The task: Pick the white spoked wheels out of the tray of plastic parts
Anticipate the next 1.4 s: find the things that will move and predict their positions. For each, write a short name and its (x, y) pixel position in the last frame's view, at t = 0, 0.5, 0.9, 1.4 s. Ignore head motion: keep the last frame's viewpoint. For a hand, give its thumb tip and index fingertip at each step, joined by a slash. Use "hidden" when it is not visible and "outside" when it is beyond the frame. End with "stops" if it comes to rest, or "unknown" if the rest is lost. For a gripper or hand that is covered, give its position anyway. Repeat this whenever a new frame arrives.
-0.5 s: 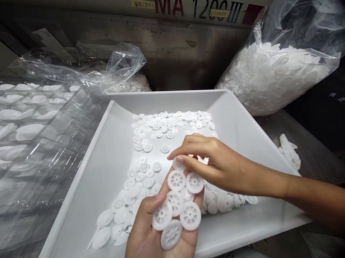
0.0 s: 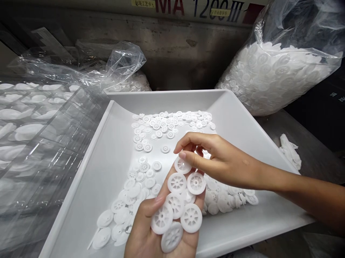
handful of white spoked wheels: (178, 203) (173, 201) stops
left hand: (172, 189)/(179, 157) (159, 197)/(159, 160) (156, 196)/(168, 158) (154, 197)/(156, 163)
right hand: (180, 155)/(177, 158) (186, 192)/(172, 149) (187, 192)/(172, 151) (186, 170)/(174, 148)

